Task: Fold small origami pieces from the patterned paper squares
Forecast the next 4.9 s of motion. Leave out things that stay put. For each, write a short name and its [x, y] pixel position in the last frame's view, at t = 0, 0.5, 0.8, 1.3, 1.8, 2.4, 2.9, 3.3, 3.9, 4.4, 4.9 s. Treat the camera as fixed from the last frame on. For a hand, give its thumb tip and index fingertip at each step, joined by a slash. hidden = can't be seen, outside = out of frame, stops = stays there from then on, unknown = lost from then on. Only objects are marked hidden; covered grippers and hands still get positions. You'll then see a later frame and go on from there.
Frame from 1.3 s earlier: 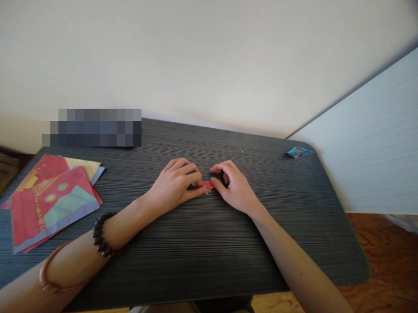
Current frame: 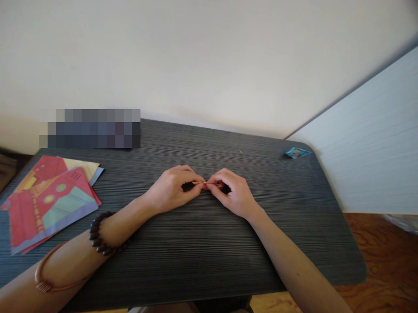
left hand: [201, 185]/[207, 186] [198, 188]/[207, 192] [194, 188]/[208, 193] [197, 187]/[204, 195] [193, 193]/[206, 192] [204, 189]/[203, 190] [201, 180]/[204, 192] [205, 187]/[206, 191] [203, 185]/[205, 196] [204, 172]/[203, 170] [204, 175]/[208, 179]
right hand: [210, 186]/[209, 188] [211, 186]/[210, 188] [210, 188]/[209, 191] [208, 188]/[208, 193] [211, 183]/[209, 187] [214, 184]/[214, 200] [215, 184]/[216, 199] [211, 189]/[217, 201] [213, 185]/[220, 202] [212, 186]/[210, 190] [203, 189]/[208, 194]

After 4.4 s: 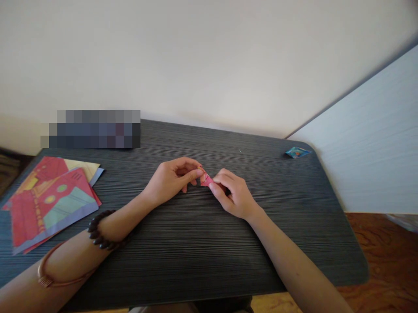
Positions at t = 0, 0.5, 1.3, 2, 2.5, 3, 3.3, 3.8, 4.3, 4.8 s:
red and yellow folded origami paper: [205, 178] [203, 179] [203, 185] [200, 182] [202, 186] [202, 185] stops
left hand: [203, 172]/[203, 170] [204, 175]/[208, 179] [200, 180]/[202, 192] [198, 181]/[190, 188] [198, 185]/[187, 195] [200, 181]/[187, 187] stops
right hand: [212, 186]/[210, 190] [203, 189]/[208, 194] [207, 185]/[209, 194] stops

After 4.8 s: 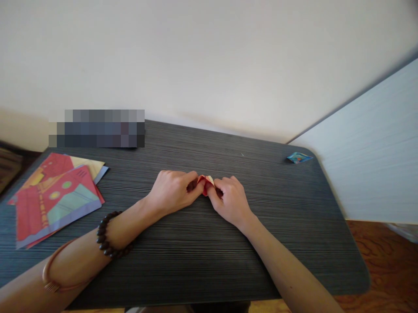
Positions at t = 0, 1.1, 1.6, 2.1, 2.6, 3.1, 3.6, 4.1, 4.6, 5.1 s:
red and yellow folded origami paper: [206, 184] [204, 176] [205, 176] [207, 179] stops
left hand: [201, 181]/[191, 188] [200, 170]/[205, 165] [206, 175]/[207, 169] [206, 178]/[207, 176] [207, 179]/[205, 181] [209, 185]/[205, 186] [209, 189]/[207, 186] [209, 189]/[205, 194] stops
right hand: [209, 185]/[216, 198] [214, 182]/[211, 177] [215, 182]/[210, 177] [214, 180]/[213, 179] [212, 182]/[211, 184] [214, 179]/[211, 182] stops

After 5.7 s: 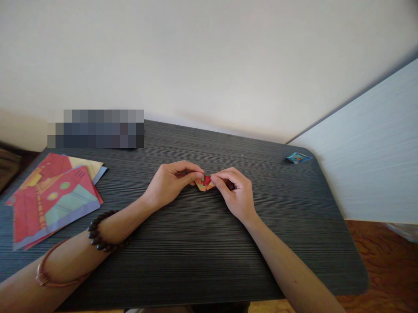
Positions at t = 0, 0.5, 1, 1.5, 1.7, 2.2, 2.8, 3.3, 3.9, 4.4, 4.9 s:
red and yellow folded origami paper: [205, 183] [206, 179] [207, 175] [207, 171] [208, 170] [207, 174] [205, 176] [206, 178] [207, 180] [205, 183] [205, 183]
left hand: [203, 175]/[203, 173] [196, 176]/[199, 171] [196, 175]/[192, 175] [195, 171]/[186, 173] [194, 169]/[184, 172] [195, 176]/[203, 176] [199, 177]/[197, 178] [200, 180]/[205, 175] [202, 180]/[205, 178] [201, 183]/[204, 184] [204, 184]/[203, 184]
right hand: [214, 178]/[211, 180] [218, 178]/[215, 175] [221, 176]/[217, 175] [225, 173]/[222, 171] [225, 172]/[222, 171] [217, 180]/[210, 177] [214, 181]/[212, 181] [211, 184]/[213, 178] [212, 182]/[213, 179] [210, 181]/[211, 180] [209, 184]/[210, 183]

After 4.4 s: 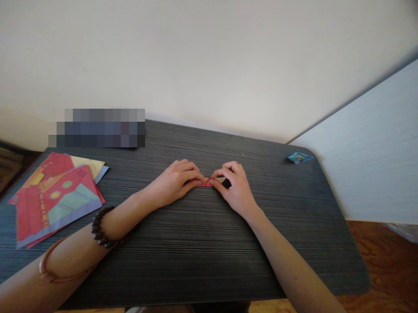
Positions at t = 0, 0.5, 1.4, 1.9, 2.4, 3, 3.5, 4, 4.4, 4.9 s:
left hand: [202, 183]/[205, 184] [205, 184]/[204, 183] [196, 182]/[201, 184] [201, 183]/[203, 172] [203, 182]/[204, 174] [199, 180]/[202, 175] [203, 185]/[206, 181] [201, 182]/[208, 181] [197, 182]/[205, 180] [193, 182]/[205, 181]
right hand: [211, 181]/[212, 179] [211, 184]/[211, 182] [222, 182]/[213, 182] [219, 182]/[213, 178] [211, 184]/[210, 182] [213, 185]/[207, 184] [209, 185]/[209, 187] [212, 184]/[211, 179] [216, 184]/[213, 192] [215, 184]/[214, 192]

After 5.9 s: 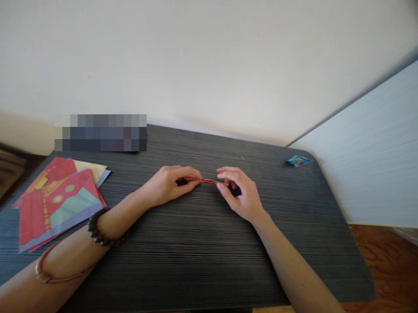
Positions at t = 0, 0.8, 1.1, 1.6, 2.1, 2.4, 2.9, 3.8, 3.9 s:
left hand: [198, 183]/[201, 181] [197, 187]/[204, 185] [197, 189]/[204, 189] [199, 188]/[203, 187] [200, 187]/[204, 186] [200, 186]/[201, 187] [200, 186]/[203, 184] [201, 186]/[204, 184] [201, 188]/[207, 182]
right hand: [221, 186]/[217, 178] [220, 186]/[214, 185] [216, 185]/[214, 184] [214, 188]/[210, 188] [211, 190]/[209, 188] stops

